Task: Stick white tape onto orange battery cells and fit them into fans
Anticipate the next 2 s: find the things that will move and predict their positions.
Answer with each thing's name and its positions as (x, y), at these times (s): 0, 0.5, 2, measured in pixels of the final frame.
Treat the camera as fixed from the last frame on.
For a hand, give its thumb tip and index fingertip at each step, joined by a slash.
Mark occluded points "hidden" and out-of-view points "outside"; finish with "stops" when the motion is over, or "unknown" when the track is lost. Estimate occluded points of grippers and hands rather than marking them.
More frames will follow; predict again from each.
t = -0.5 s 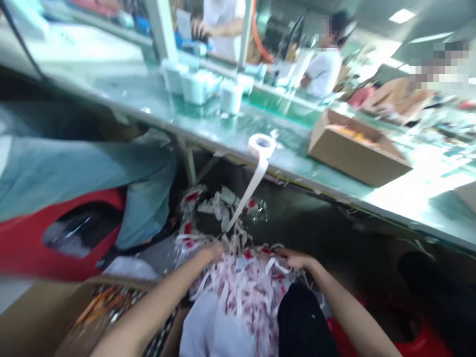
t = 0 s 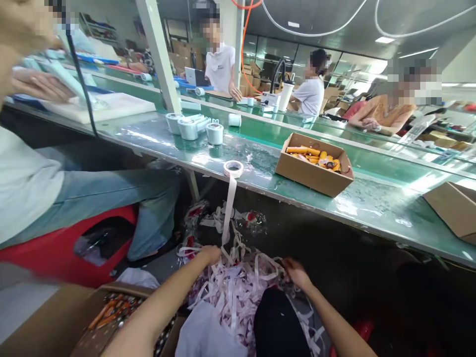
large heap of white tape backing strips: (242, 288) (228, 288) (228, 288)
white rectangular sheet: (205, 332) (215, 313) hidden
light blue handheld fan: (235, 120) (235, 120) (223, 115)
left hand: (223, 263)/(221, 258) (194, 240)/(190, 251) (167, 121)/(160, 131)
right hand: (281, 259)/(281, 271) (324, 230)/(322, 239) (213, 115)/(217, 110)

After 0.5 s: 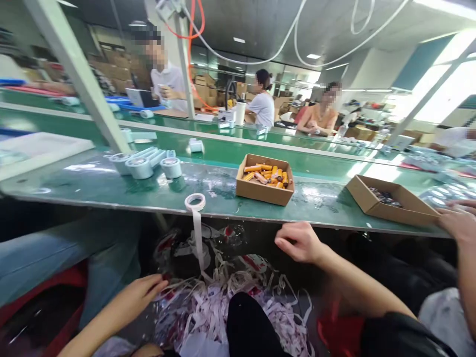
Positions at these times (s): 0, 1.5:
light blue handheld fan: (196, 146) (182, 140)
left hand: (169, 279)/(167, 292) (117, 162)/(110, 174)
right hand: (278, 241)/(281, 247) (172, 142)/(175, 136)

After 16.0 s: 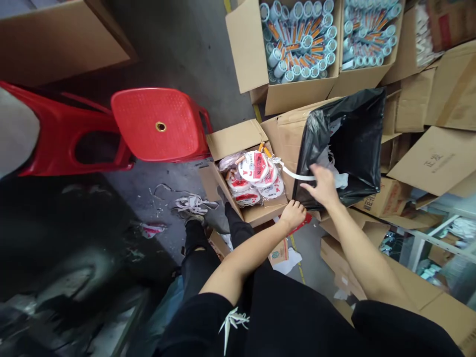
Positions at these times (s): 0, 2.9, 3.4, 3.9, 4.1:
left hand: (303, 214)/(300, 212) (272, 142)/(266, 141) (176, 261)/(173, 263) unknown
right hand: (314, 176)/(316, 167) (291, 213)/(288, 214) (254, 213)/(255, 214) (214, 210)/(214, 202) (203, 210)/(198, 197)

